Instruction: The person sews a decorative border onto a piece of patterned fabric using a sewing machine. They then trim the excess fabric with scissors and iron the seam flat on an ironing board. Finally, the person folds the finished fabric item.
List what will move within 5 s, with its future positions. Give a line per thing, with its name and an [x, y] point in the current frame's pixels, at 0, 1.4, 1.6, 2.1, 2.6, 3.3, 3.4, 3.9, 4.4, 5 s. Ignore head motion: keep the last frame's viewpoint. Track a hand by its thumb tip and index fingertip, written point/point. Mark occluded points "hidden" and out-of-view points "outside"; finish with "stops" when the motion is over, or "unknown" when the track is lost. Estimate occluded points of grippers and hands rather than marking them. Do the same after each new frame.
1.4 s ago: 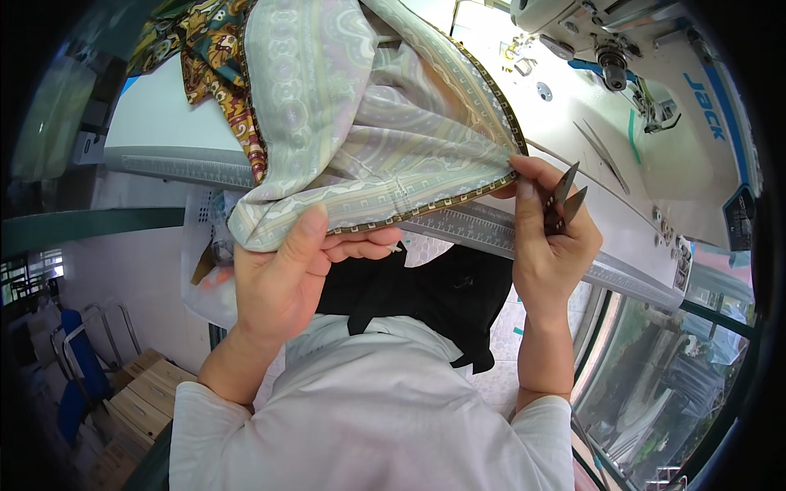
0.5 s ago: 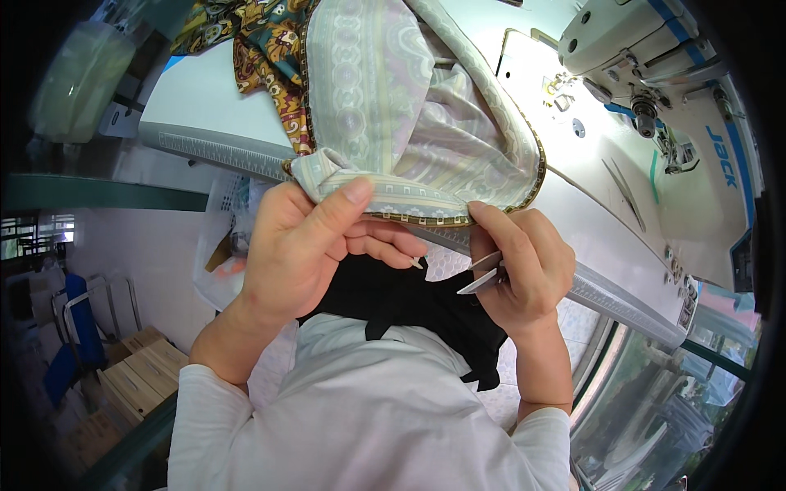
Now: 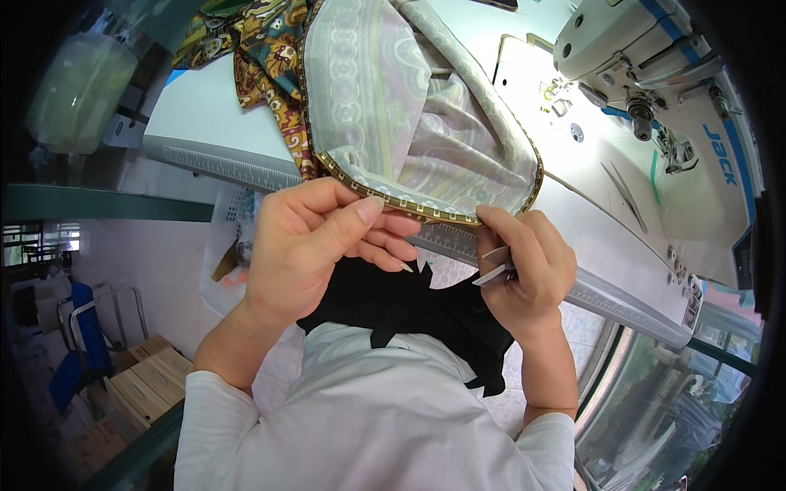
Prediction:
patterned fabric with decorative border: [375, 117] [397, 81] [400, 82] [391, 77] [397, 77] [396, 75] [395, 76] [396, 81] [391, 86] [389, 86]
red thread snips: [500, 266] [526, 232] [524, 291] [497, 225] [479, 212] [462, 198] [462, 199] [518, 211] [521, 216] [511, 210]
left hand: [369, 200]/[389, 214] [430, 164]/[418, 192] [427, 160]/[423, 194] [441, 169]/[432, 211] [438, 159]/[415, 201] [443, 161]/[422, 204] [443, 162]/[422, 204] [435, 163]/[417, 199] [416, 154]/[405, 193] [403, 182]/[402, 193]
right hand: [477, 238]/[487, 212] [497, 240]/[507, 218] [475, 235]/[488, 223] [445, 196]/[461, 179] [474, 228]/[482, 176] [463, 217]/[471, 178] [463, 217]/[471, 178] [484, 216]/[499, 172] [482, 215]/[487, 214] [466, 199]/[468, 210]

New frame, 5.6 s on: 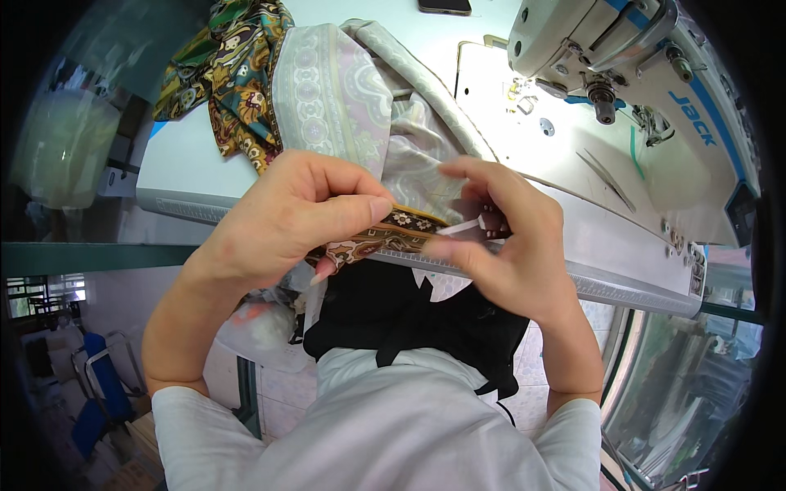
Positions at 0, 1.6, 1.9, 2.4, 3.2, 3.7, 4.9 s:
red thread snips: [479, 225] [421, 217] [421, 217] [423, 219] [425, 217] [500, 227] [496, 180]
right hand: [440, 218]/[447, 182] [423, 232]/[425, 196] [422, 231]/[426, 195] [428, 230]/[427, 189] [426, 232]/[430, 195] [459, 235]/[474, 192] [459, 184]/[452, 186]

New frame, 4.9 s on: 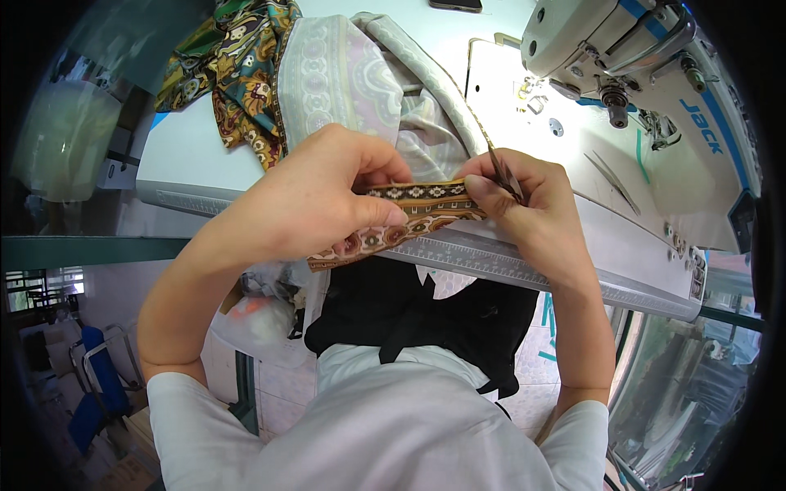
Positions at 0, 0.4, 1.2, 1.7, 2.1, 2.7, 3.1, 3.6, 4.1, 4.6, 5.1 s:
patterned fabric with decorative border: [354, 108] [356, 122] [354, 123] [357, 121] [355, 119] [358, 120] [358, 122] [359, 122] [344, 138] [324, 147] [326, 150]
red thread snips: [506, 179] [547, 175] [577, 179] stops
left hand: [398, 217]/[403, 193] [404, 210]/[400, 226] [398, 211]/[400, 234] [381, 212]/[395, 227] [378, 221]/[392, 226] [396, 206]/[395, 222] [407, 213]/[405, 230] [393, 203]/[393, 227] [336, 217]/[369, 236] [354, 258]/[371, 243] [357, 249]/[373, 244]
right hand: [469, 182]/[461, 183] [512, 165]/[517, 152] [432, 217]/[431, 210] [432, 211]/[429, 217] [432, 210]/[431, 219] [442, 212]/[436, 210] [441, 215]/[438, 210] [438, 215]/[435, 209] [427, 157]/[425, 157] [367, 149]/[380, 149] [365, 153]/[379, 152]

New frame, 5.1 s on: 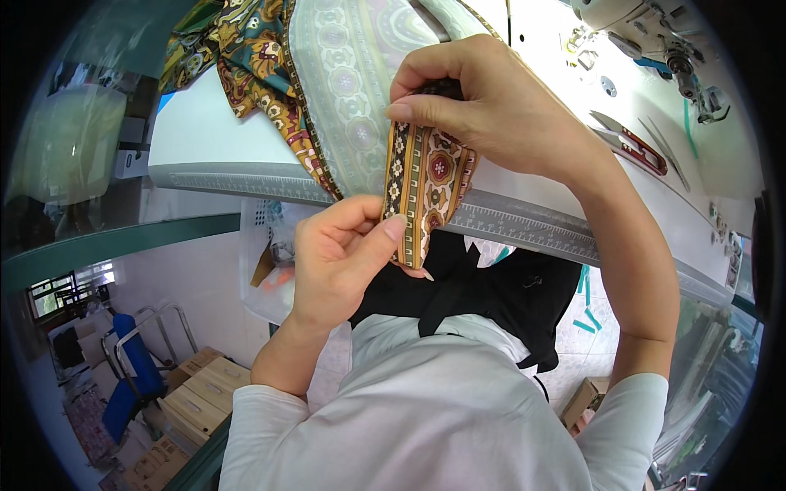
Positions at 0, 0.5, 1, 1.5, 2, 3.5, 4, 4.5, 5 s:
patterned fabric with decorative border: [350, 108] [363, 95] [378, 86] [377, 87] [376, 86] [380, 85] [377, 92] [386, 112] [395, 112]
left hand: [394, 220]/[412, 213] [426, 217]/[433, 219] [436, 215]/[441, 217] [437, 214]/[441, 217] [436, 212]/[443, 216] [420, 199]/[430, 215] [411, 212]/[428, 222] [424, 251]/[445, 245] [432, 245]/[451, 244]
right hand: [397, 109]/[413, 108] [461, 198]/[447, 181] [455, 203]/[449, 190] [459, 200]/[450, 192] [461, 195]/[451, 191] [462, 202]/[467, 197] [469, 210]/[475, 206] [469, 243]/[461, 245] [480, 241]/[469, 249]

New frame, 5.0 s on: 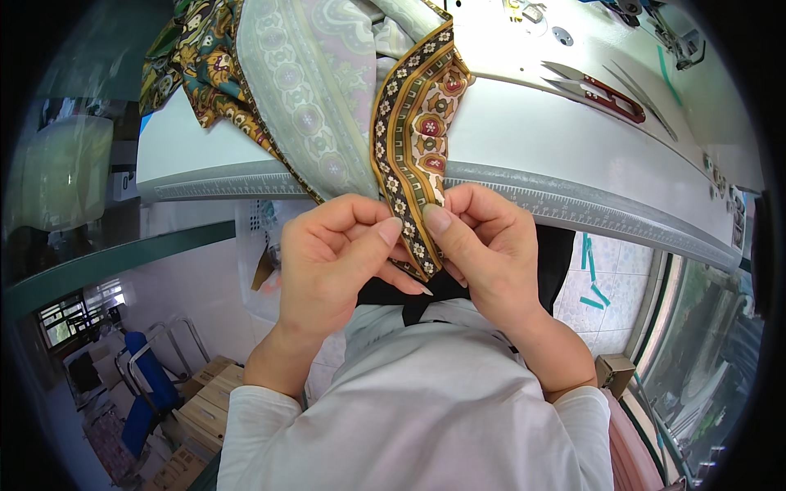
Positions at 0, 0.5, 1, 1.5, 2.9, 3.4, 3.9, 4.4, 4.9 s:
right hand: [432, 213]/[423, 223] [429, 215]/[420, 223] [424, 218]/[420, 224] [415, 218]/[422, 224] stops

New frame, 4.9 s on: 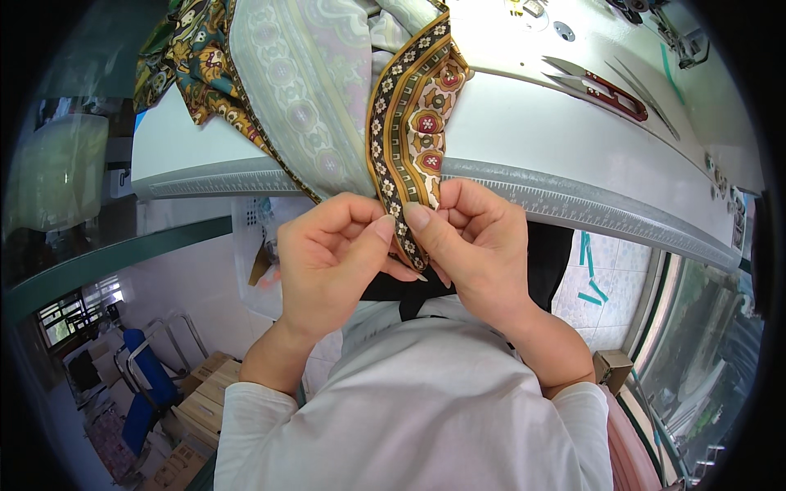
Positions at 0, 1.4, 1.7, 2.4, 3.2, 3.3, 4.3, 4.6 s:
patterned fabric with decorative border: [327, 96] [162, 125] [166, 118] [177, 103] [167, 418] [165, 424] [53, 317] [35, 251]
thin-framed eyeglasses: hidden hidden outside [84, 60] [84, 60] [84, 60] hidden hidden
left hand: [382, 221]/[400, 220] [41, 282]/[40, 246] unknown

